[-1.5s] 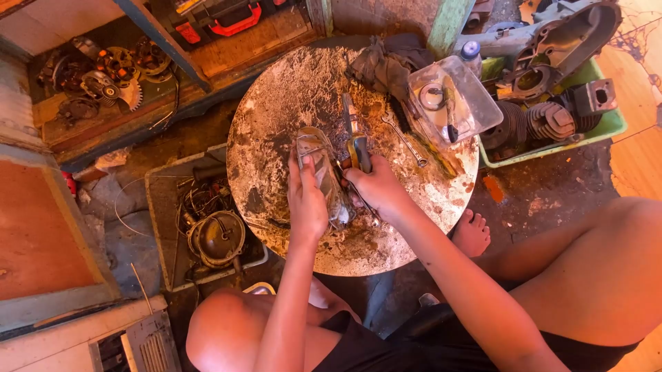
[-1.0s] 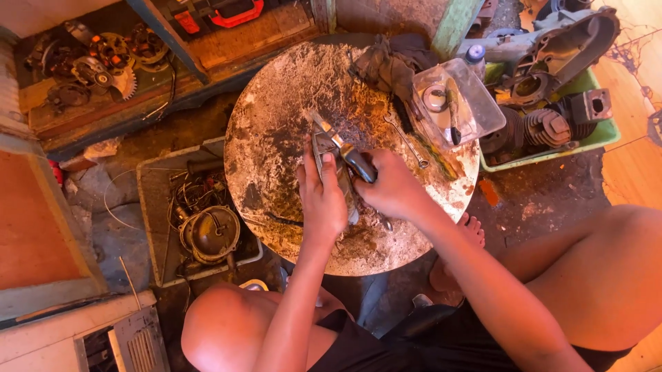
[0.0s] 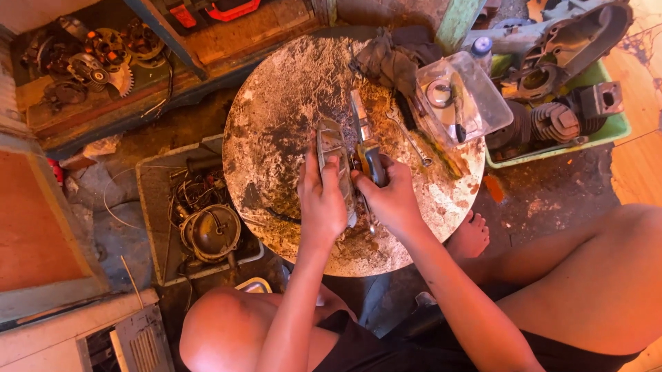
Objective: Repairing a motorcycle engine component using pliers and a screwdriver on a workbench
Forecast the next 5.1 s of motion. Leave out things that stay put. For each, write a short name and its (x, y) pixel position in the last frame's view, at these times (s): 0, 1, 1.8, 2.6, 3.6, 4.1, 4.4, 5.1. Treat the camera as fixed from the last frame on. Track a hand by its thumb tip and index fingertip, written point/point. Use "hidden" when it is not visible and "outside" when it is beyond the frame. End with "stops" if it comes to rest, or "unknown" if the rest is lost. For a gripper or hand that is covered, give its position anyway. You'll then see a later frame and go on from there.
pliers with yellow and black handles: (366, 144) (340, 169) (352, 171) (352, 162) (354, 162) (393, 270) (385, 262) (378, 288)
round finned metal engine part: (334, 165) (323, 167) (320, 164) (320, 168) (319, 164) (321, 163) (323, 162) (331, 157)
slim steel socket wrench: (365, 207) (355, 213) (340, 219) (334, 225) (346, 217) (343, 217) (345, 218) (351, 214)
left hand: (329, 158)/(313, 140) (319, 162)/(302, 150) (339, 168)/(313, 150) (338, 188)/(290, 144) (330, 179)/(301, 154) (336, 174)/(307, 154) (337, 178)/(311, 153) (351, 178)/(316, 153)
right hand: (354, 174)/(361, 177) (358, 195)/(351, 183) (353, 203)/(352, 203) (349, 193)/(351, 192) (362, 191)/(355, 189) (419, 252)/(411, 242) (414, 244)/(397, 235) (397, 259)/(387, 251)

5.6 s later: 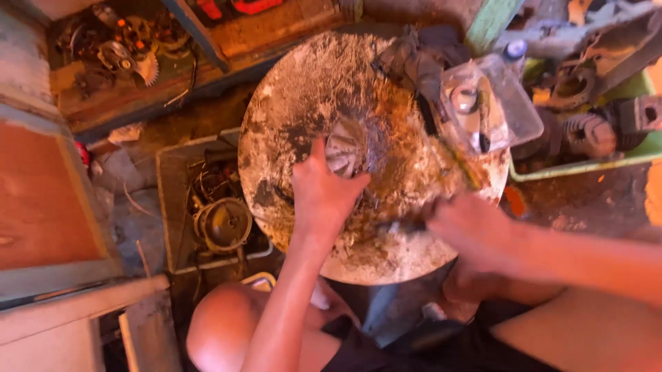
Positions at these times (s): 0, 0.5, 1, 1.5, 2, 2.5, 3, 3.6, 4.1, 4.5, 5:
pliers with yellow and black handles: (416, 220) (407, 242) (409, 197) (432, 146) (436, 200) (424, 193) stops
round finned metal engine part: (346, 155) (347, 155) (342, 159) (341, 162) (333, 166) (335, 167) (349, 169) (344, 174) (346, 174) (334, 173) (340, 174)
slim steel socket wrench: hidden hidden hidden (367, 145) (359, 144) (364, 148) (375, 142) (374, 149) (383, 146) (408, 144) (411, 185)
left hand: (361, 177)/(324, 142) (357, 180)/(322, 144) (352, 178)/(312, 144) (353, 181)/(314, 147) (330, 183)/(297, 155) (341, 188)/(311, 156) (374, 177)/(337, 153) (328, 159)/(313, 158) (329, 161)/(332, 159) (315, 160)/(307, 158) (332, 160)/(309, 159)
right hand: (447, 223)/(440, 225) (440, 238)/(418, 223) (415, 212)/(435, 184) (428, 171)/(456, 143) (440, 220)/(460, 193) (401, 178)/(410, 167) (377, 121)/(375, 121) (380, 133)/(372, 125) (385, 121)/(379, 121) (443, 147)/(433, 144) (429, 202)/(428, 208)

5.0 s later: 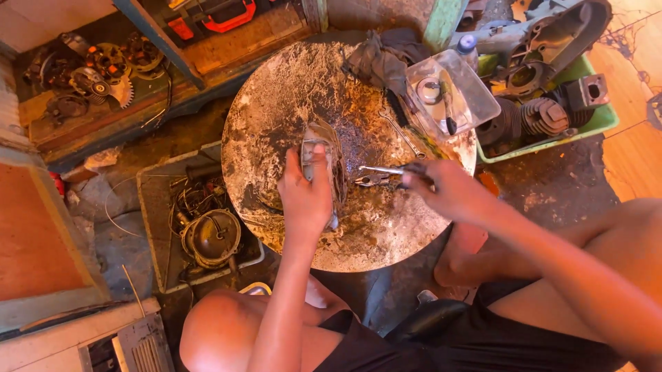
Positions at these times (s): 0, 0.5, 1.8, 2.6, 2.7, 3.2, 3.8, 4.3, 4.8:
round finned metal engine part: (323, 163) (331, 168) (326, 167) (331, 167) (330, 165) (316, 169) (316, 169) (322, 177) (320, 189)
slim steel socket wrench: (390, 170) (373, 169) hidden hidden hidden (342, 155) (336, 161) (321, 189) (331, 202)
left hand: (314, 149)/(293, 154) (332, 159)/(292, 158) (324, 151)/(287, 147) (366, 152)/(294, 145) (370, 164)/(296, 147) (331, 197)/(280, 162) (322, 184)/(271, 155) (337, 157)/(289, 142) (331, 165)/(296, 167)
right hand: (408, 183)/(408, 190) (390, 176)/(376, 166) (351, 169)/(352, 163) (345, 159)/(338, 167) (345, 158)/(341, 160) (344, 176)/(338, 160) (336, 164)/(336, 157) (329, 163)/(330, 157) (335, 176)/(336, 174)

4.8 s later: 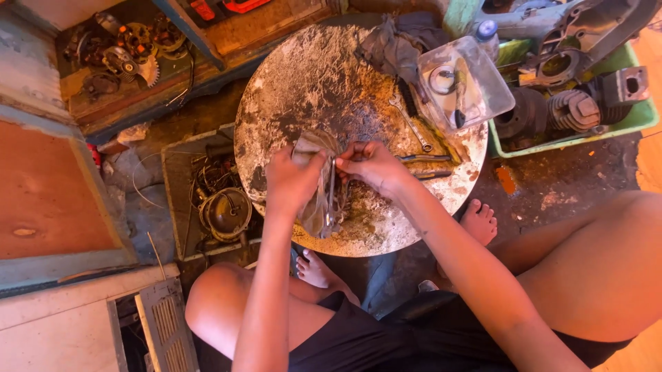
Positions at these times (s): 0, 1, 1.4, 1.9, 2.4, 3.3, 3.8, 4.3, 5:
pliers with yellow and black handles: (409, 166) (409, 166) (409, 166) (409, 166) (409, 166) (409, 166) (409, 166) (387, 180) (404, 181)
round finned metal engine part: (319, 176) (305, 185) (309, 180) (328, 177) (335, 179) (321, 186) (301, 182) (314, 183) (314, 182)
slim steel socket wrench: (332, 188) (342, 203) (345, 203) (374, 188) (377, 193) (351, 202) (327, 207) (337, 209) (337, 208)
left hand: (329, 154)/(299, 153) (301, 169)/(268, 171) (316, 159)/(278, 160) (330, 145)/(299, 139) (333, 147)/(305, 134) (337, 155)/(296, 132) (322, 173)/(273, 150) (335, 167)/(292, 153) (336, 172)/(294, 155)
right hand: (337, 163)/(339, 162) (322, 183)/(326, 184) (336, 198)/(336, 198) (353, 174)/(350, 173) (347, 190)/(352, 198) (346, 183)/(343, 185) (330, 192)/(325, 186) (386, 175)/(388, 155) (413, 192)/(417, 187)

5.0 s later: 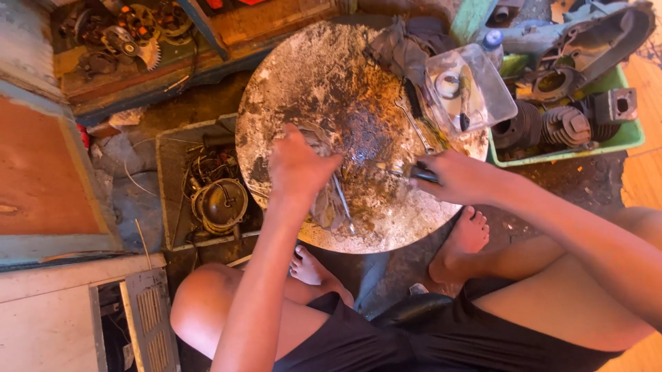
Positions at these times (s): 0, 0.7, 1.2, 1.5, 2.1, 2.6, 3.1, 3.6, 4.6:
pliers with yellow and black handles: (415, 174) (360, 206) (358, 193) (358, 190) (374, 191) (368, 230) (370, 240) (374, 181) (361, 200)
round finned metal engine part: (321, 173) (319, 164) (321, 163) (322, 157) (319, 154) (319, 155) (314, 157) (315, 153) (316, 151)
slim steel socket wrench: (342, 199) (340, 194) (343, 191) (344, 191) (340, 189) (342, 191) (337, 191) (336, 178) (335, 185)
left hand: (344, 163)/(303, 144) (345, 169)/(306, 143) (346, 165)/(304, 136) (340, 164)/(308, 141) (347, 165)/(310, 134) (341, 155)/(307, 132) (336, 153)/(303, 132) stops
right hand: (417, 189)/(421, 186) (409, 215)/(404, 203) (383, 209)/(396, 208) (394, 205)/(402, 201) (406, 203)/(412, 194) (393, 239)/(388, 221) (390, 248)/(384, 232) (411, 192)/(407, 186) (391, 216)/(390, 201)

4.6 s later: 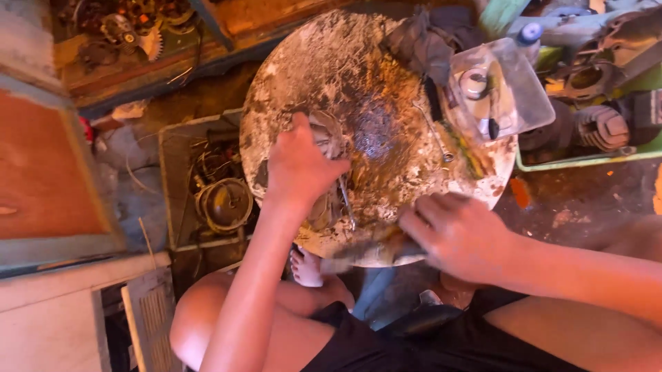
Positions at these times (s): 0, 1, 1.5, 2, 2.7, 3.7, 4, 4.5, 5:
pliers with yellow and black handles: (383, 250) (379, 262) (378, 175) (376, 170) (387, 164) (385, 156) (380, 152) (374, 148) (405, 151)
round finned metal engine part: (326, 160) (322, 154) (332, 170) (330, 171) (335, 171) (339, 171) (339, 171) (338, 170) (331, 167)
slim steel socket wrench: (346, 199) (346, 190) (354, 187) (360, 191) (364, 182) (367, 184) (370, 192) (371, 190) (355, 198)
left hand: (344, 165)/(307, 134) (344, 157)/(304, 123) (331, 160)/(310, 131) (339, 140)/(309, 130) (331, 128)/(307, 128) (352, 138)/(312, 128) (349, 133)/(310, 124) (353, 146)/(310, 129) (337, 165)/(299, 121)
right hand: (408, 236)/(407, 218) (406, 250)/(402, 235) (363, 215)/(377, 192) (365, 206)/(369, 198) (373, 200)/(372, 198) (371, 192)/(370, 191) (370, 193)/(369, 192) (364, 189)/(364, 187) (421, 174)/(432, 175)

